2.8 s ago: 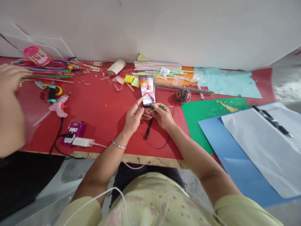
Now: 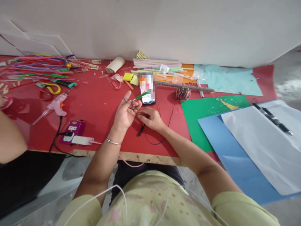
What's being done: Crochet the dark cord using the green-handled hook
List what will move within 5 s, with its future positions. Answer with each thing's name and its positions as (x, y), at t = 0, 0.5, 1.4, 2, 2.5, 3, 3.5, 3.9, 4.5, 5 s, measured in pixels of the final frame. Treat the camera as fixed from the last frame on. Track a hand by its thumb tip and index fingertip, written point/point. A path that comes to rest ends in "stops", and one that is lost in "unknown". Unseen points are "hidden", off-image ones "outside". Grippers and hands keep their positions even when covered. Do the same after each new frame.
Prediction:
green-handled crochet hook: (142, 95) (144, 95) (149, 98) (150, 105) (154, 107) stops
dark multicolored cord: (137, 111) (139, 110) (139, 112) (140, 112) (142, 110) stops
left hand: (132, 100)/(129, 90) (134, 100)/(131, 90) (137, 103)/(135, 93) (136, 105)/(137, 95) (140, 106)/(140, 95) (142, 105)/(140, 95) (142, 106)/(140, 95) (142, 107)/(141, 96) stops
right hand: (139, 116)/(136, 113) (140, 111)/(139, 111) (140, 118)/(139, 118) (151, 105)/(152, 112) (149, 105)/(146, 105) (150, 105)/(148, 104) stops

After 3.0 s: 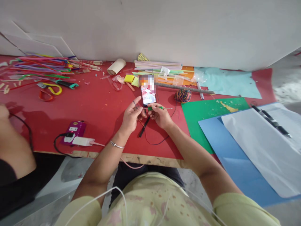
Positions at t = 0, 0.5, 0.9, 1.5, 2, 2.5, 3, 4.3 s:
dark multicolored cord: (143, 111) (144, 111) (145, 111) (145, 111) (145, 111) (145, 112) (144, 112) (148, 115)
left hand: (143, 107)/(141, 97) (143, 107)/(141, 97) (144, 109)/(142, 97) (144, 109)/(142, 97) (144, 110)/(142, 98) (144, 110)/(142, 98) (143, 109)/(140, 97) (149, 115)/(148, 99)
right hand: (152, 106)/(149, 106) (152, 106)/(149, 106) (153, 105)/(150, 105) (153, 105)/(149, 105) (153, 105)/(149, 105) (152, 105)/(149, 105) (152, 105)/(149, 105) (151, 105)/(145, 111)

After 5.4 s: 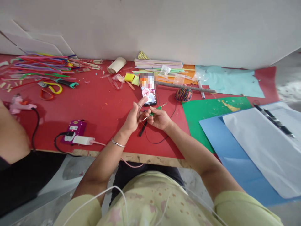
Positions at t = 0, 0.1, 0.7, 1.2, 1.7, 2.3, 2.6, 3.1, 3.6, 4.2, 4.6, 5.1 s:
dark multicolored cord: (143, 117) (144, 117) (149, 113) stops
right hand: (149, 106)/(150, 112) (150, 105)/(150, 110) (152, 103)/(151, 106) (152, 103)/(152, 106) (152, 103)/(152, 106) (151, 105)/(149, 106) (151, 104)/(149, 106) (151, 105)/(149, 106) stops

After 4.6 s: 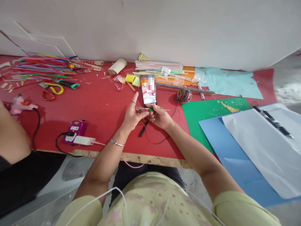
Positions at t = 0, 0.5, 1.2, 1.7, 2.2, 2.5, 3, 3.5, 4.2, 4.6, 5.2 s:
green-handled crochet hook: (156, 109) (155, 109) (150, 105) (142, 100) (146, 101) (148, 104) (145, 101) (144, 100) (147, 103) (148, 100) (135, 94)
dark multicolored cord: (148, 114) (148, 113) (141, 115) (137, 114) (140, 115) (142, 115) (141, 113) (143, 112) (142, 116) (144, 110) (133, 122)
left hand: (149, 112)/(138, 93) (149, 111)/(139, 94) (140, 106)/(134, 92) (134, 104)/(128, 91) (136, 104)/(132, 91) (138, 107)/(137, 93) (134, 104)/(133, 91) (134, 106)/(136, 98) (139, 108)/(141, 104) (138, 107)/(140, 103) (127, 101)/(127, 97)
right hand: (152, 105)/(148, 105) (151, 105)/(147, 106) (138, 122)/(139, 116) (141, 118)/(139, 115) (140, 119)/(136, 119) (145, 116)/(141, 114) (148, 113)/(144, 113) (151, 108)/(148, 108) (147, 116)/(145, 116) (151, 106)/(151, 107) (137, 131)/(135, 132)

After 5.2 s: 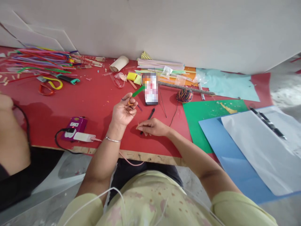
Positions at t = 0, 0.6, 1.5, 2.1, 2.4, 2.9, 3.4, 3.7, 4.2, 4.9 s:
green-handled crochet hook: (138, 92) (158, 108) (159, 105) (161, 108) (161, 107) (161, 106) (158, 106) (158, 106) (154, 108) (158, 109)
dark multicolored cord: (135, 119) (142, 115) (144, 111) (149, 110) (150, 109) (150, 109) (146, 111) stops
left hand: (130, 98)/(130, 94) (145, 110)/(148, 107) (151, 107)/(151, 106) (151, 106)/(151, 108) (152, 107)/(151, 108) (152, 107)/(152, 108) (148, 104)/(149, 106) (147, 103)/(147, 105) (143, 102)/(144, 105) (147, 105)/(146, 108)
right hand: (140, 129)/(137, 130) (157, 106)/(153, 106) (162, 98)/(156, 103) (157, 104)/(154, 105) (156, 104)/(154, 105) (158, 103)/(154, 105) (151, 112)/(149, 104) (146, 117)/(142, 111) (146, 116)/(144, 117) (153, 109)/(148, 105)

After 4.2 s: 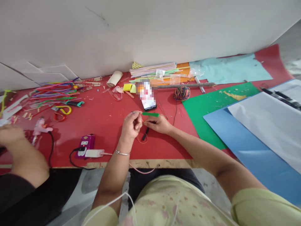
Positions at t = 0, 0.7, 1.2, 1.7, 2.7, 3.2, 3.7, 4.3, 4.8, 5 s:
right hand: (144, 124)/(143, 125) (148, 115)/(144, 112) (147, 118)/(144, 115) (147, 119)/(143, 118) (146, 120)/(143, 117) (150, 112)/(147, 106) (154, 106)/(148, 103) (155, 107)/(151, 103) (155, 108)/(150, 106) (155, 109)/(150, 106)

